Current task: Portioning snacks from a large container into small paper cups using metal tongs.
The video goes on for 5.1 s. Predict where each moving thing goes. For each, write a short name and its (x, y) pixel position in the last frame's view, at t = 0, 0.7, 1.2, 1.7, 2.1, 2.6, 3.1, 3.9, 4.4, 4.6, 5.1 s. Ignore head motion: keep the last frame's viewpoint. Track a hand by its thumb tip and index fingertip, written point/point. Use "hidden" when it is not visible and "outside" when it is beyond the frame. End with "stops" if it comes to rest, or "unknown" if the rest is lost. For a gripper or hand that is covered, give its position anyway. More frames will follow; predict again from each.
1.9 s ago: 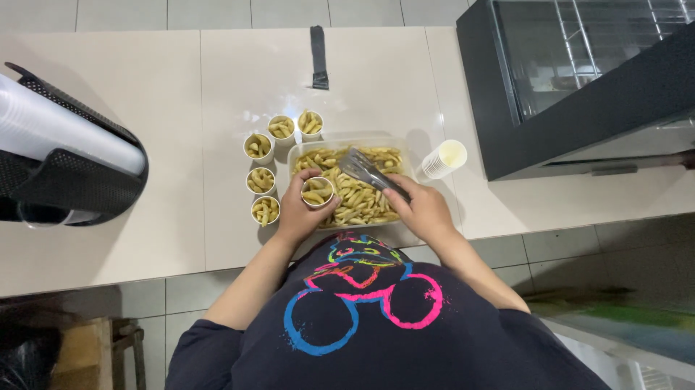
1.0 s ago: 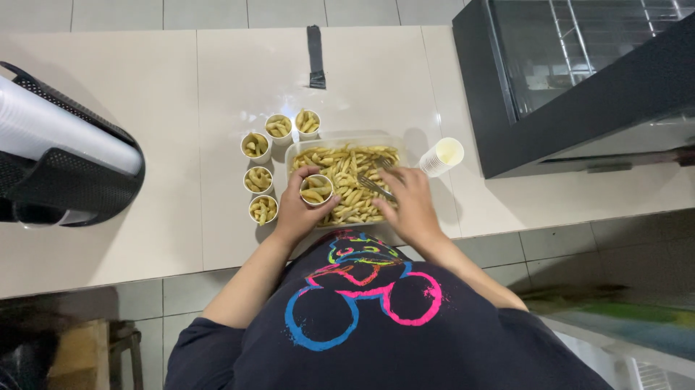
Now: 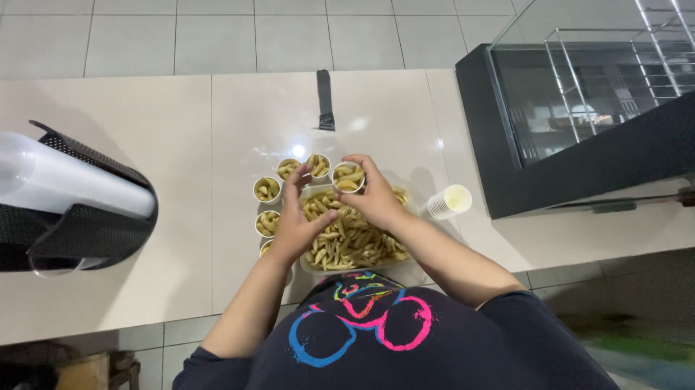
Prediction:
paper cup filled with snacks: (347, 178) (343, 148) (340, 150) (340, 151) (340, 153) (349, 165) stops
stack of white paper cups: (450, 203) (450, 203) (450, 203) (450, 203) (450, 203) (450, 203) (450, 203) (440, 204) (444, 203) (418, 221) (388, 244)
left hand: (338, 214)/(303, 165) (325, 203)/(307, 180) (325, 204)/(310, 182) (325, 205)/(311, 183) (325, 205)/(313, 186) (332, 215)/(325, 189) (365, 231)/(360, 197) (402, 254)/(402, 217) (392, 250)/(395, 227) (381, 244)/(383, 221) (364, 250)/(364, 243)
right hand: (335, 198)/(342, 163) (336, 156)/(345, 128) (333, 161)/(343, 136) (333, 165)/(341, 137) (330, 168)/(344, 134) (347, 216)/(358, 180) (388, 241)/(414, 207) (430, 224)/(464, 206) (429, 210)/(458, 189) (420, 238)/(440, 198) (381, 274)/(387, 215)

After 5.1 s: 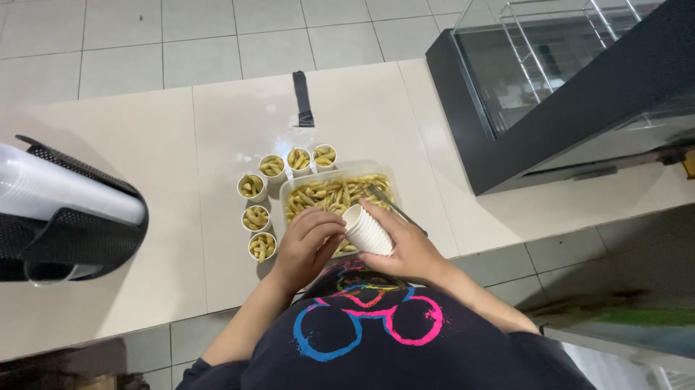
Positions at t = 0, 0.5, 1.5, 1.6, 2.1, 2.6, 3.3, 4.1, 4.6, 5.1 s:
metal tongs: (397, 210) (397, 210) (397, 210) (397, 210) (397, 210) (397, 210) (397, 210) (376, 203) (398, 212) (404, 209)
stack of white paper cups: (368, 231) (363, 231) (358, 246) (362, 242) (427, 208) (433, 199) (423, 180) stops
white paper cup: hidden hidden (298, 232) (298, 226) (354, 217) (374, 225) (367, 226) (310, 223) (314, 212) (309, 218)
left hand: (342, 236)/(340, 229) (338, 236)/(333, 225) (323, 242)/(308, 209) (325, 237)/(306, 201) (369, 232)/(356, 201) (384, 245)/(379, 211) (377, 247)/(374, 212) (332, 232)/(310, 207) (333, 219)/(311, 198) (329, 224)/(307, 204)
right hand: (363, 260)/(362, 201) (360, 261)/(358, 208) (360, 277)/(352, 224) (361, 273)/(360, 220) (409, 226)/(438, 190) (418, 210)/(444, 186) (422, 208)/(453, 179) (394, 227)/(394, 198) (412, 228)/(409, 221) (419, 222)/(416, 218)

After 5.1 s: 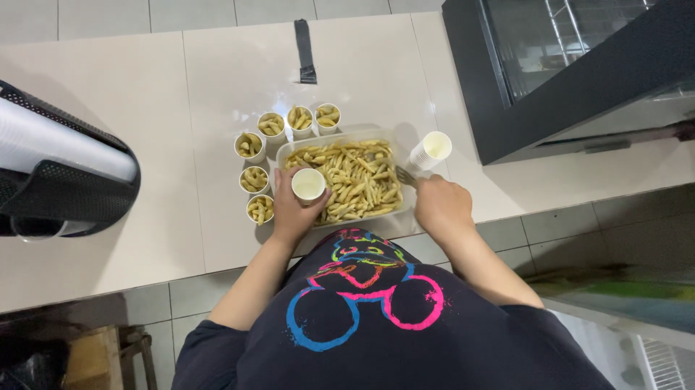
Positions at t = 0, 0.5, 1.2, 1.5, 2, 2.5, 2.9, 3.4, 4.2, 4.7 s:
metal tongs: (410, 180) (400, 201) (383, 193) (386, 175) (360, 210) (345, 196) (360, 183) (388, 156) (365, 185) (347, 172)
white paper cup: (308, 185) (310, 182) (313, 183) (310, 183) (308, 183) (295, 180) (294, 181) (300, 182) stops
left hand: (329, 192)/(306, 170) (330, 189)/(308, 168) (336, 193)/(312, 171) (335, 193)/(309, 169) (331, 191)/(307, 168) (317, 182)/(288, 166) (318, 185)/(290, 167) (322, 187)/(294, 166) (322, 184)/(294, 164) (323, 187)/(300, 167)
right hand: (423, 195)/(421, 190) (407, 201)/(407, 200) (390, 191)/(387, 198) (407, 183)/(396, 182) (380, 210)/(369, 201) (358, 207)/(352, 196) (375, 195)/(372, 183) (402, 172)/(402, 159) (388, 199)/(375, 185) (371, 190)/(362, 175)

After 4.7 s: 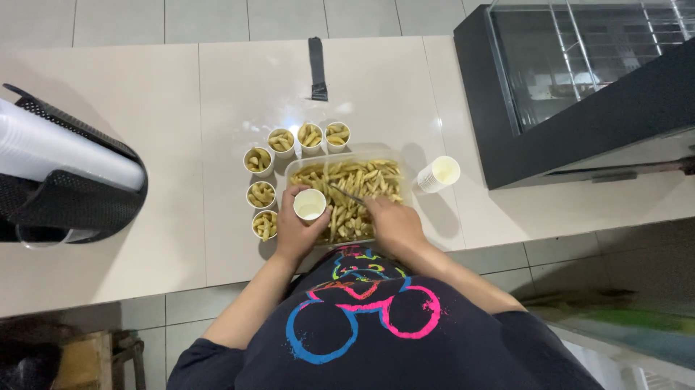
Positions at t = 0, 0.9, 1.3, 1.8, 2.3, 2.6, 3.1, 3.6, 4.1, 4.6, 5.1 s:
metal tongs: (353, 197) (379, 198) (343, 207) (399, 187) (385, 194) (392, 196) (374, 211) (374, 202) (382, 191) (381, 188) (353, 195)
right hand: (375, 214)/(367, 198) (396, 214)/(388, 193) (360, 227)/(348, 209) (412, 211)/(404, 192) (400, 218)/(387, 197) (409, 220)/(399, 200) (392, 225)/(381, 209) (386, 217)/(379, 199) (398, 205)/(392, 193) (402, 204)/(392, 192) (380, 213)/(368, 198)

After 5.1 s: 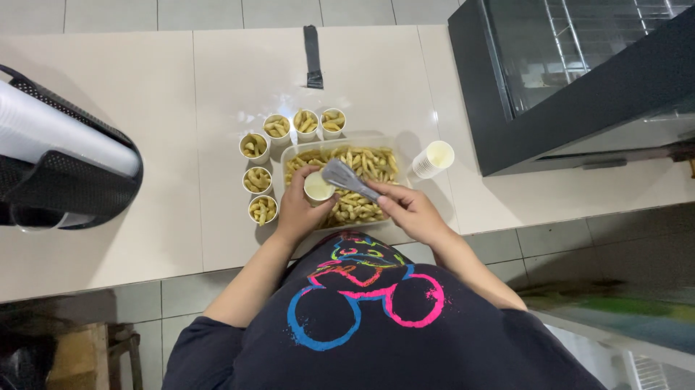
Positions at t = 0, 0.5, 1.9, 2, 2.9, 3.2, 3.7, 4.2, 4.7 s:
metal tongs: (354, 182) (378, 179) (351, 212) (352, 209) (403, 173) (386, 168) (353, 199) (369, 162) (357, 201)
left hand: (337, 197)/(316, 169) (335, 199)/(317, 172) (329, 197)/(310, 174) stops
right hand: (380, 199)/(369, 184) (395, 195)/(395, 175) (363, 222)/(353, 211) (363, 217)/(353, 207) (410, 187)/(412, 178) (399, 184)/(399, 169) (371, 211)/(362, 198) (380, 178)/(380, 165) (373, 208)/(363, 197)

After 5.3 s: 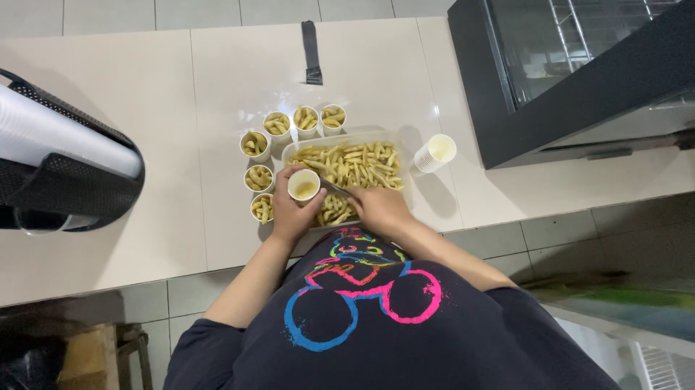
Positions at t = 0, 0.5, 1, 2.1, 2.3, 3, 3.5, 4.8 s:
metal tongs: (339, 190) (368, 173) (405, 159) (345, 203) (346, 191) (410, 157) (357, 188) (382, 168)
right hand: (350, 202)/(348, 194) (380, 187)/(377, 174) (411, 177)/(414, 167) (355, 213)/(349, 202) (356, 203)/(351, 190) (417, 174)/(421, 163) (367, 197)/(366, 189) (391, 183)/(391, 172)

